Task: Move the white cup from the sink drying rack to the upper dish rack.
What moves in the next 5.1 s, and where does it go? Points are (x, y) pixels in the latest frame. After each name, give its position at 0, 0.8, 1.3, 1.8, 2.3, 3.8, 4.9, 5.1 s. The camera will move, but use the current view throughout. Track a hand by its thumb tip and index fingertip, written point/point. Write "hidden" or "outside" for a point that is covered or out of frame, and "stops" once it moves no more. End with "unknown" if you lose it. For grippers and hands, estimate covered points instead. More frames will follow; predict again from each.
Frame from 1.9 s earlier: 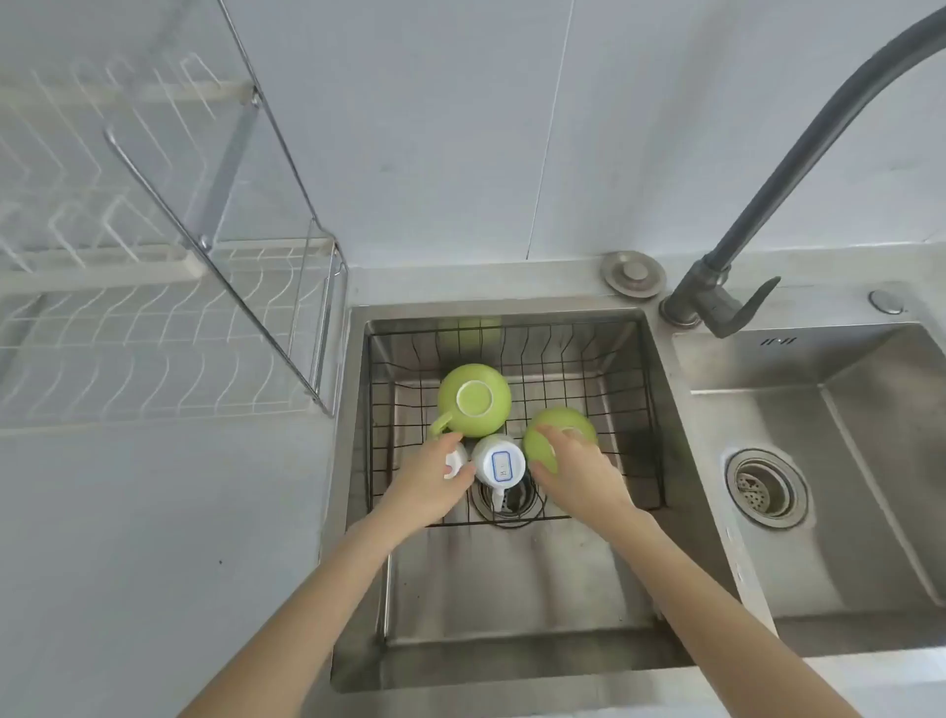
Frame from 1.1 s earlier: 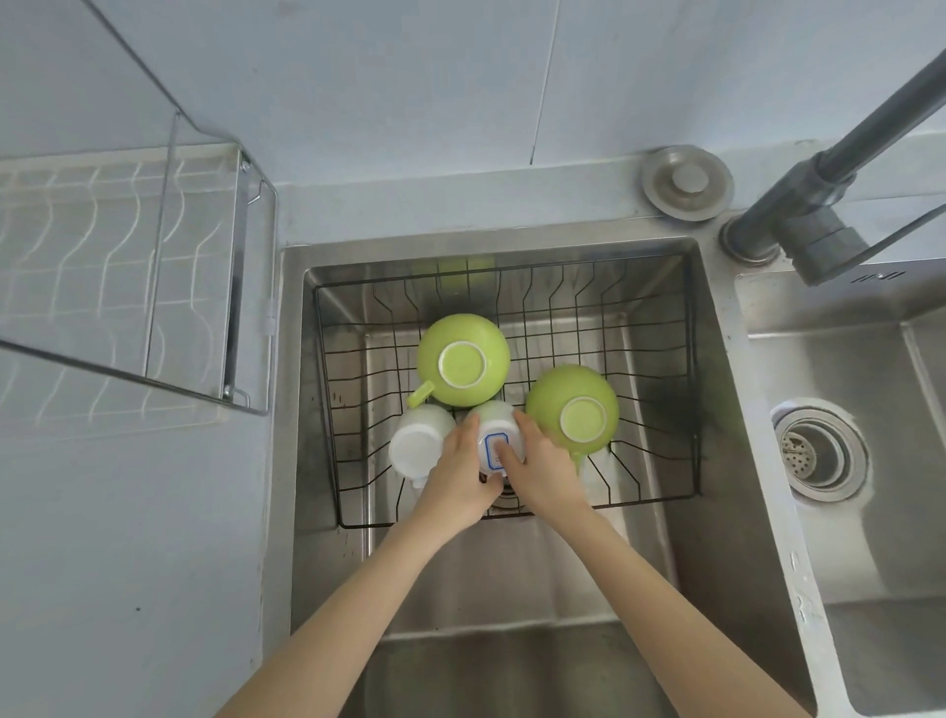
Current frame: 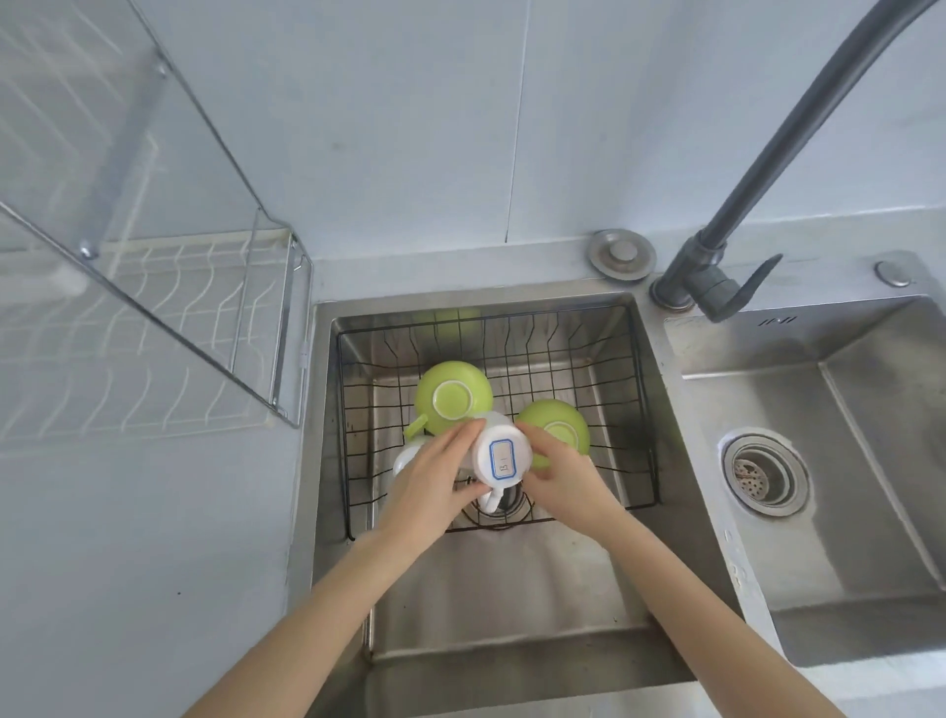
white cup with blue-edged sticker: (498, 453) (437, 489) (168, 567) outside outside (26, 177) stops
left hand: (491, 483)/(485, 416) (436, 567)/(394, 443) (160, 650)/(110, 498) outside unknown
right hand: (528, 470)/(504, 419) (447, 545)/(430, 415) (211, 613)/(145, 475) outside unknown

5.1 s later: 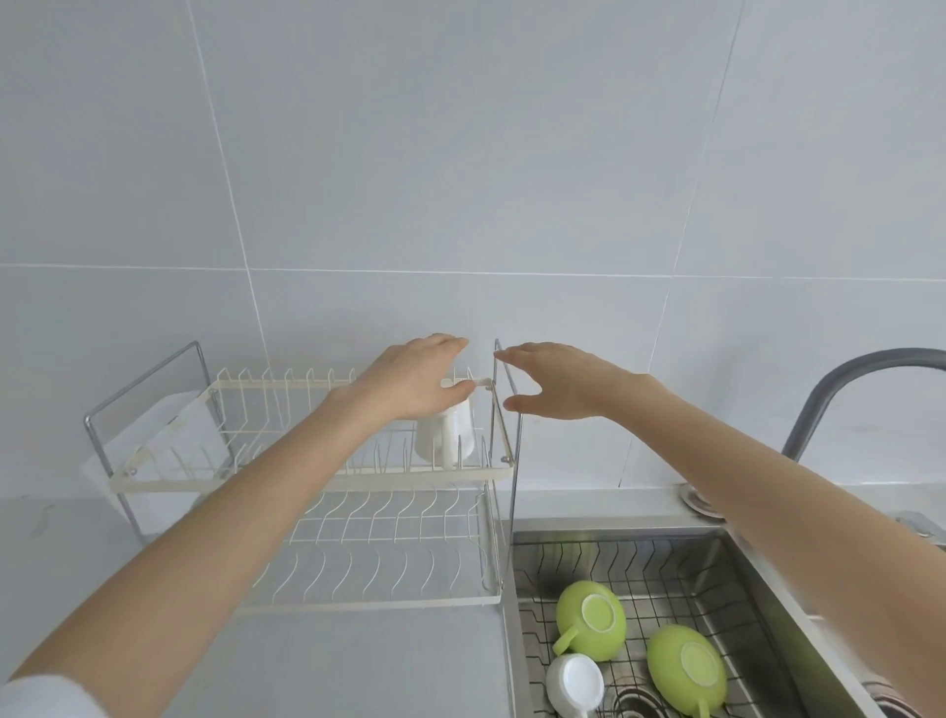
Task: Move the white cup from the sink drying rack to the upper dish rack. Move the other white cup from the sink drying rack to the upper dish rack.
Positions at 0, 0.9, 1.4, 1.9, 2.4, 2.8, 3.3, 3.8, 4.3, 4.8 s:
plain white cup: (575, 684) (575, 684) (575, 684) (575, 684) (576, 684) (587, 680) (631, 647) (648, 624) (596, 613) (454, 512)
left hand: (473, 376)/(468, 329) (626, 472)/(600, 435) (612, 565)/(583, 529) (583, 665)/(567, 648) (584, 699)/(563, 662) (581, 693)/(567, 644) (636, 676)/(612, 612) (667, 670)/(626, 588) (599, 659)/(589, 581) (454, 554)/(443, 485)
right hand: (499, 396)/(489, 345) (677, 499)/(654, 442) (665, 593)/(639, 544) (622, 659)/(610, 639) (586, 672)/(582, 654) (599, 671)/(596, 652) (647, 639)/(632, 612) (686, 657)/(646, 578) (609, 652)/(590, 556) (469, 540)/(462, 456)

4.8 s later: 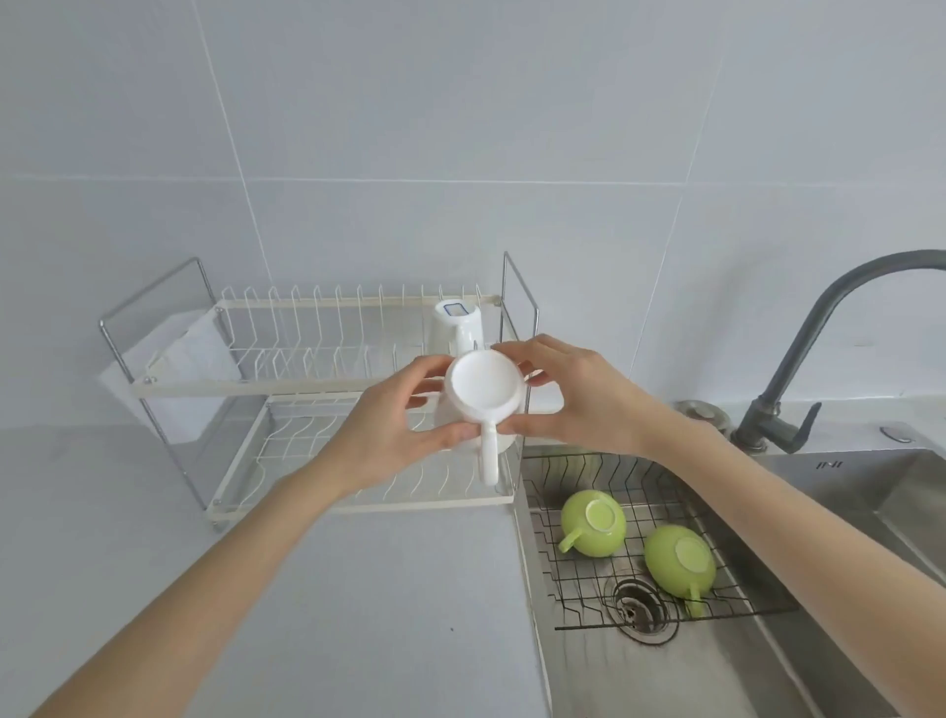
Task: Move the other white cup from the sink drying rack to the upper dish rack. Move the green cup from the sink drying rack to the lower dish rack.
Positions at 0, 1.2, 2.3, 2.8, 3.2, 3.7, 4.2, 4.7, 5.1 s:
plain white cup: (480, 400) (351, 328) (355, 341) stops
left hand: (484, 432)/(472, 370) (346, 329)/(353, 301) (377, 283)/(374, 230) (563, 292)/(551, 227) (672, 352)/(654, 284) (703, 416)/(675, 358) (703, 490)/(671, 444) (695, 539)/(659, 514) (677, 549)/(644, 538)
right hand: (496, 425)/(486, 350) (357, 327)/(351, 287) (432, 301)/(428, 242) (612, 316)/(614, 233) (721, 374)/(713, 296) (741, 429)/(729, 365) (725, 501)/(716, 460) (703, 550)/(697, 526) (689, 552)/(684, 530)

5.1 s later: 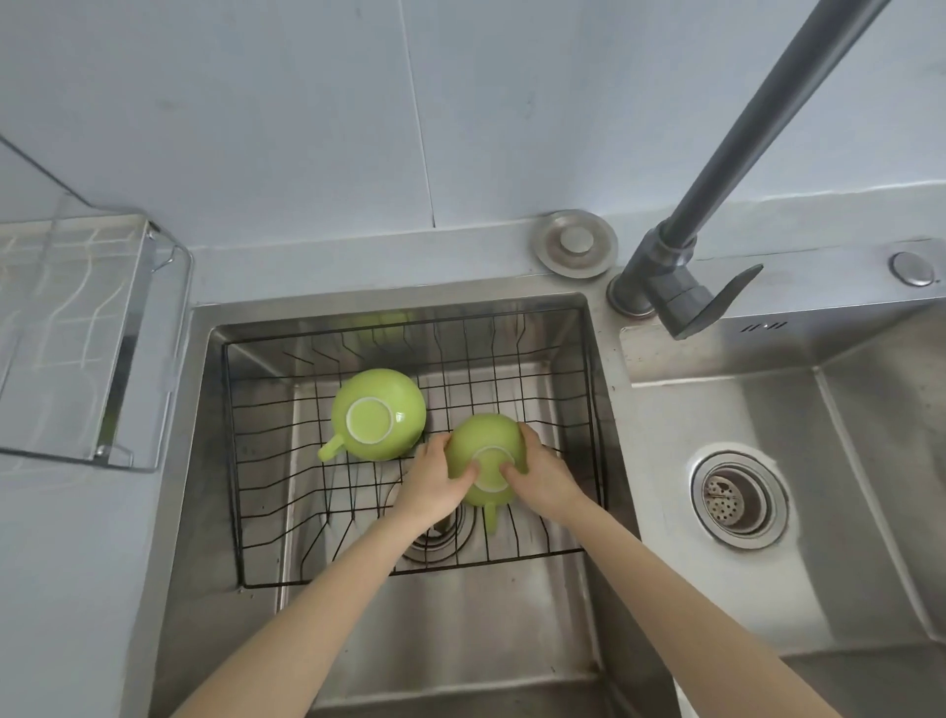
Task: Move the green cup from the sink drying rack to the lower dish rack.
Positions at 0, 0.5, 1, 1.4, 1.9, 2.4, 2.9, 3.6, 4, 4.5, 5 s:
round green cup: (486, 459) (490, 462) (477, 474) (411, 528) (184, 592) outside outside (9, 385) outside outside outside
left hand: (479, 461)/(451, 433) (477, 462)/(456, 433) (456, 518)/(427, 434) (391, 630)/(331, 473) outside/(62, 543) outside outside outside outside outside outside
right hand: (499, 461)/(514, 418) (499, 463)/(519, 418) (484, 475)/(509, 423) (402, 545)/(438, 463) outside/(192, 535) outside outside outside/(17, 336) outside outside (10, 658)/(34, 530)

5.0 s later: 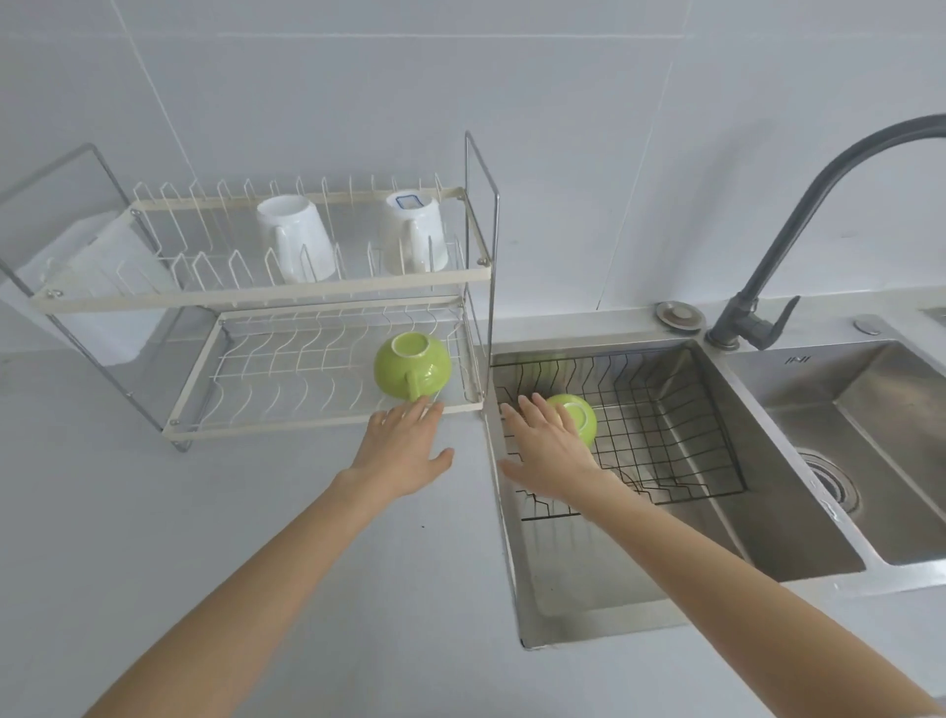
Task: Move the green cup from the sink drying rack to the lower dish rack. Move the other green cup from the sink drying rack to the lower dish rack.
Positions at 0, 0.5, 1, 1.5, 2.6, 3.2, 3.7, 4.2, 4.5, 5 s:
round green cup: (571, 420) (571, 420) (571, 420) (571, 417) (593, 415) (572, 451) (447, 461) (338, 425) (307, 380) (303, 372)
left hand: (457, 442)/(445, 392) (565, 438)/(549, 396) (585, 412)/(563, 384) (570, 409)/(544, 397) (589, 405)/(566, 388) (560, 484)/(533, 420) (439, 502)/(410, 431) (328, 459)/(296, 398) (301, 413)/(277, 355) (295, 395)/(279, 354)
right hand: (503, 454)/(507, 395) (607, 453)/(607, 401) (617, 436)/(616, 400) (587, 431)/(593, 427) (611, 406)/(610, 407) (590, 425)/(592, 420) (434, 485)/(478, 421) (319, 435)/(372, 374) (291, 387)/(341, 335) (290, 372)/(334, 337)

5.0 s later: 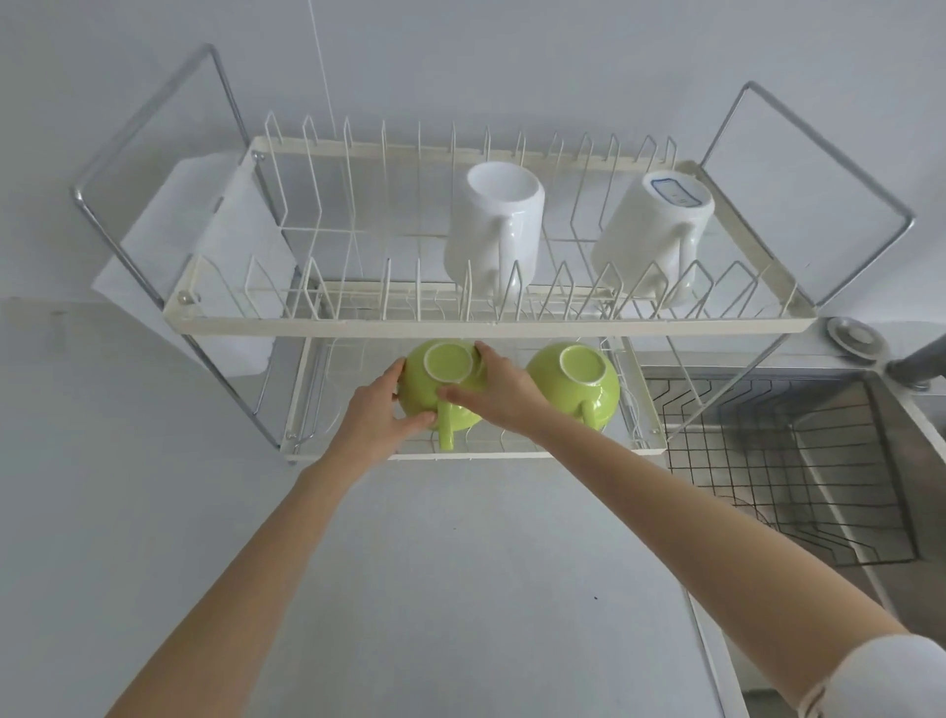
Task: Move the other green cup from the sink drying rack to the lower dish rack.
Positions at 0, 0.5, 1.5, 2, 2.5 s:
round green cup: (572, 385) (572, 385) (578, 385) (595, 384) (600, 386)
round green cup: (443, 383) (445, 386) (498, 385) (515, 387) (520, 390)
left hand: (437, 414)/(410, 354) (437, 420)/(409, 361) (507, 396)/(483, 337) (527, 399)/(501, 341) (527, 403)/(501, 341)
right hand: (436, 388)/(477, 338) (443, 392)/(479, 342) (578, 405)/(591, 347) (594, 406)/(609, 348) (592, 414)/(604, 344)

